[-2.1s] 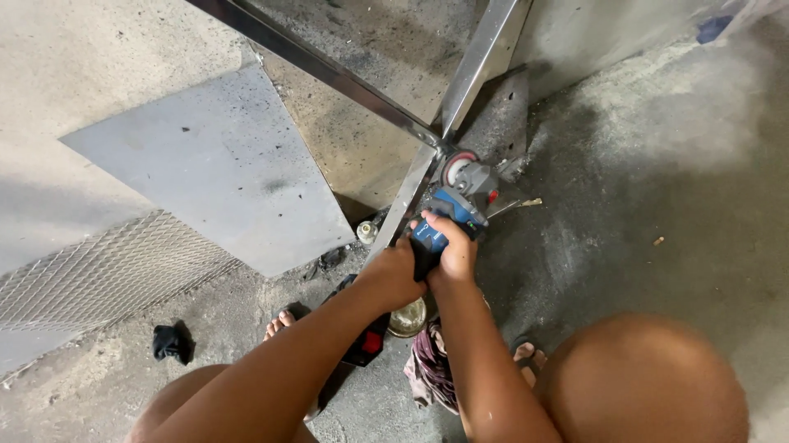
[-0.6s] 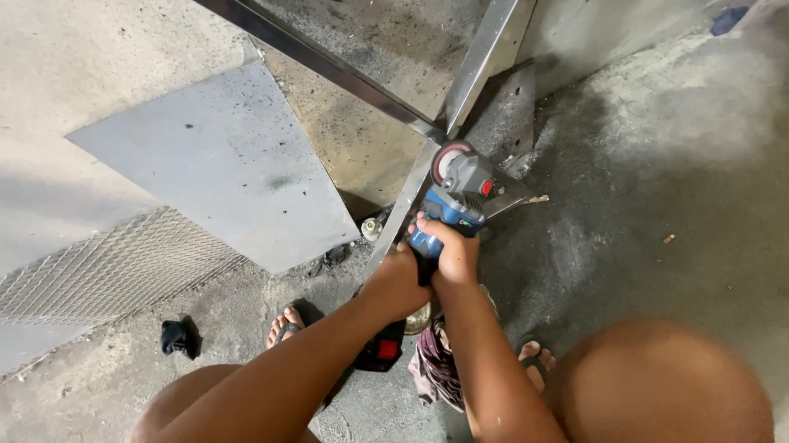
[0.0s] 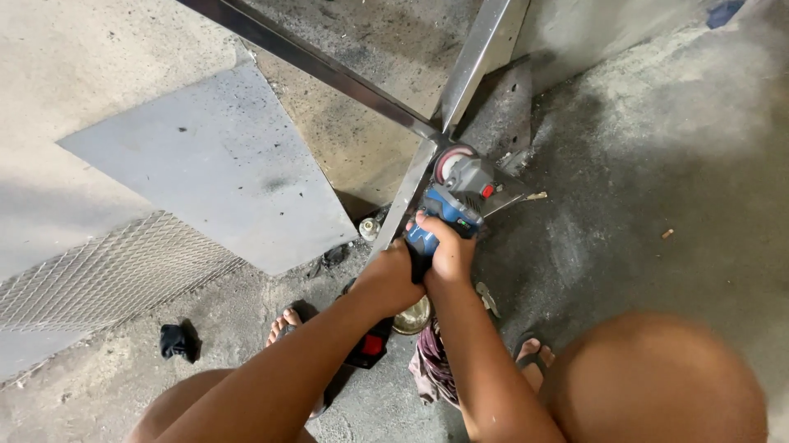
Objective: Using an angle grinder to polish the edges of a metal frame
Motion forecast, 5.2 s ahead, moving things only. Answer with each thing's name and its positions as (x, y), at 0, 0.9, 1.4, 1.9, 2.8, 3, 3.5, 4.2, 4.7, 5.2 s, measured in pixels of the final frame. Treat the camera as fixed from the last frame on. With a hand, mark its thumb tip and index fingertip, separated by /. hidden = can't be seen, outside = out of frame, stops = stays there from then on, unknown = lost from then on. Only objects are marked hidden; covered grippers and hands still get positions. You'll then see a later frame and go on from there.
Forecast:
left hand: (431, 286)/(403, 262) (430, 285)/(411, 247) (428, 284)/(412, 251) (436, 283)/(411, 248) (440, 275)/(411, 253) (441, 270)/(412, 249) (441, 269)/(413, 245) (443, 273)/(415, 242) (431, 280)/(410, 251) (433, 275)/(405, 255)
right hand: (413, 218)/(430, 213) (429, 214)/(434, 209) (417, 215)/(429, 209) (414, 216)/(431, 206) (421, 210)/(435, 201) (413, 209)/(430, 199) (419, 201)/(436, 193) (417, 205)/(432, 194) (410, 210)/(428, 200) (405, 215)/(423, 205)

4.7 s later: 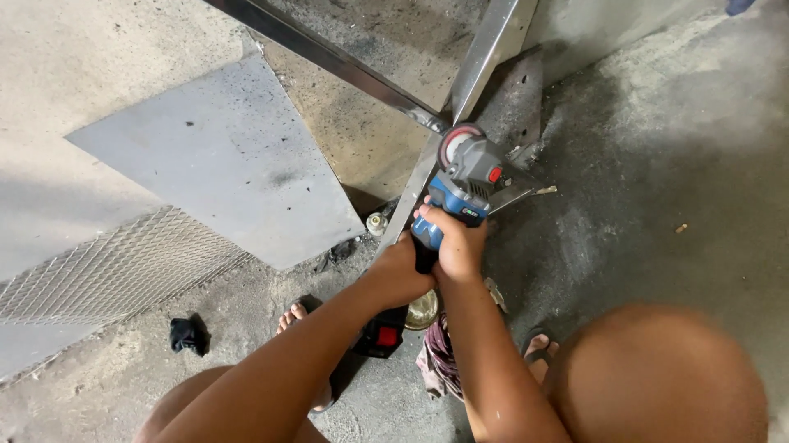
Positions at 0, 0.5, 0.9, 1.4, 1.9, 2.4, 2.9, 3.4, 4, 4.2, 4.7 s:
left hand: (439, 278)/(417, 249) (441, 273)/(412, 252) (435, 278)/(404, 259) (432, 275)/(406, 257) (426, 275)/(404, 248) (430, 276)/(407, 250) (435, 275)/(408, 252) (430, 279)/(405, 257) stops
right hand: (417, 207)/(435, 197) (412, 212)/(430, 202) (403, 210)/(423, 199) (407, 200)/(428, 196) (413, 189)/(434, 187) (423, 192)/(437, 193) (414, 197)/(431, 195) (407, 201)/(426, 198) (407, 203)/(425, 201) (406, 203)/(424, 198) (405, 209)/(424, 201)

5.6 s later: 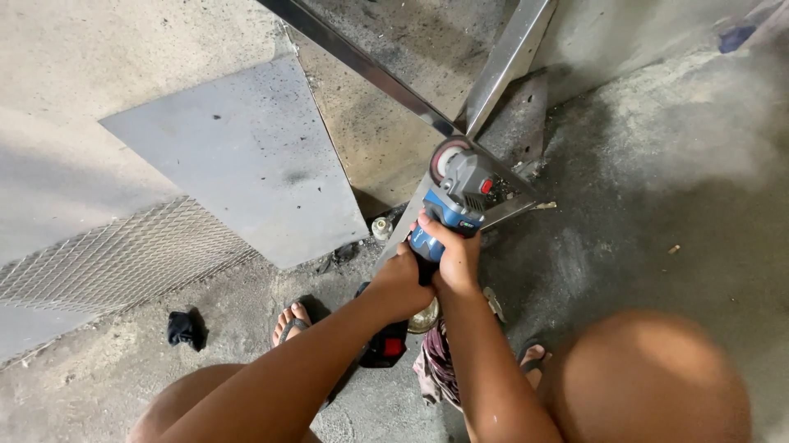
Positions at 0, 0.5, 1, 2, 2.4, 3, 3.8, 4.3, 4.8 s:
blue and gray cordless angle grinder: (440, 224) (438, 224) (442, 223) (435, 225) (429, 220) (417, 217) stops
left hand: (442, 282)/(410, 265) (441, 283)/(410, 265) (441, 280)/(411, 263) (434, 281)/(407, 265) (433, 276)/(405, 257) (428, 273)/(398, 247) (427, 271)/(399, 240) (423, 275)/(395, 245) (427, 281)/(400, 248)
right hand: (415, 215)/(433, 207) (411, 216)/(429, 207) (418, 213)/(437, 206) (405, 217)/(429, 207) (395, 219)/(424, 199) (383, 216)/(416, 189) stops

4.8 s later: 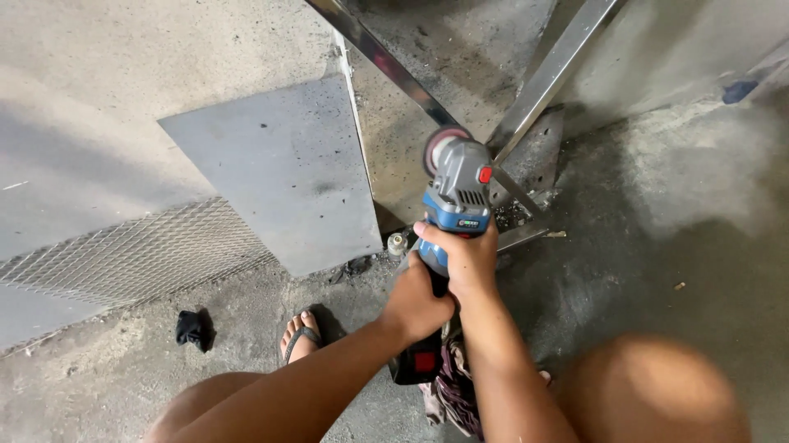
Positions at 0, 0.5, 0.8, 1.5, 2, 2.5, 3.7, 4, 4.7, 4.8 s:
blue and gray cordless angle grinder: (448, 230) (444, 212) (454, 224) (455, 228) (460, 238) (456, 228) (460, 236) (461, 227) (447, 220) (449, 226)
left hand: (451, 294)/(423, 261) (457, 269)/(431, 238) (462, 283)/(437, 256) (464, 285)/(438, 257) (464, 298)/(441, 270) (463, 283)/(439, 262) (456, 292)/(426, 271) (459, 284)/(429, 264) (456, 276)/(422, 252) (455, 282)/(421, 259)
right hand: (411, 225)/(449, 203) (403, 210)/(438, 177) (417, 224)/(450, 194) (422, 230)/(457, 197) (430, 232)/(460, 216) (423, 226)/(458, 202) (441, 222)/(458, 218) (432, 220)/(454, 204) (406, 216)/(435, 191) (412, 222)/(438, 202)

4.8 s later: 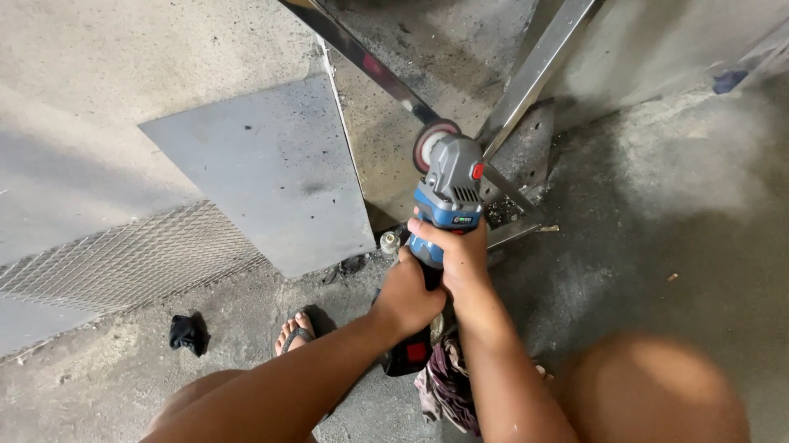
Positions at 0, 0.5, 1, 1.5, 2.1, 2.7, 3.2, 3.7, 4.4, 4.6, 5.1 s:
blue and gray cordless angle grinder: (439, 226) (436, 223) (451, 235) (463, 240) (466, 224) (451, 231) (450, 233) (450, 232) (450, 236) (446, 237) (443, 234)
left hand: (445, 283)/(412, 260) (448, 280)/(415, 257) (443, 292)/(416, 270) (447, 295)/(430, 255) (454, 280)/(434, 243) (440, 280)/(425, 248) (447, 280)/(430, 244) (452, 275)/(438, 247) (442, 288)/(437, 245) (442, 287)/(437, 254) (442, 282)/(431, 239)
right hand: (400, 224)/(426, 203) (395, 220)/(428, 191) (421, 226)/(444, 216) (456, 218)/(462, 222) (465, 208)/(462, 209) (496, 202)/(451, 205) (492, 204)/(453, 207) (486, 197)/(454, 197) (495, 210)/(450, 210) (491, 208)/(444, 211) (484, 203)/(443, 204)

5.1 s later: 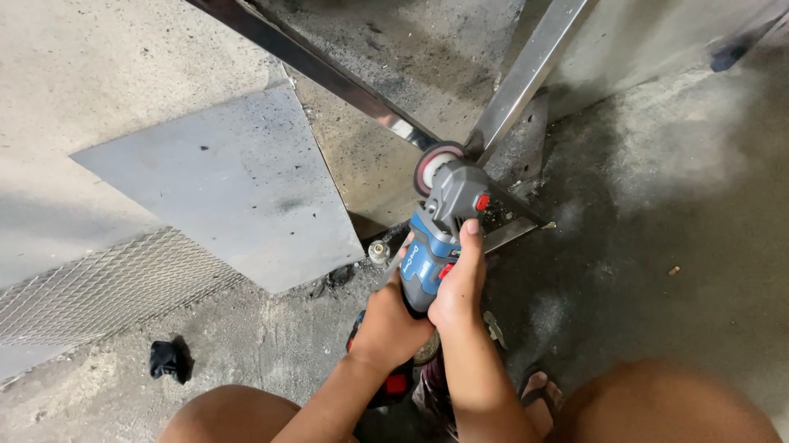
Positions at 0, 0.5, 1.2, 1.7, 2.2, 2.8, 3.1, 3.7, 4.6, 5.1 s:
blue and gray cordless angle grinder: (428, 258) (436, 265) (434, 262) (425, 257) (430, 264) (438, 265) (445, 265) (443, 268) (446, 259) (447, 257)
left hand: (430, 314)/(416, 261) (437, 322)/(421, 277) (453, 313)/(423, 279) (452, 299)/(424, 272) (442, 315)/(419, 286) (434, 321)/(416, 287) (435, 322)/(417, 285) (433, 322)/(416, 288) (430, 313)/(417, 275) (434, 316)/(419, 276)
right hand: (473, 225)/(427, 224) (481, 231)/(432, 234) (466, 222)/(442, 214) (449, 218)/(432, 213) (458, 231)/(439, 221) (482, 233)/(437, 232) (484, 234)/(441, 233) (488, 236)/(446, 237) (492, 231)/(448, 229) (490, 227)/(452, 224)

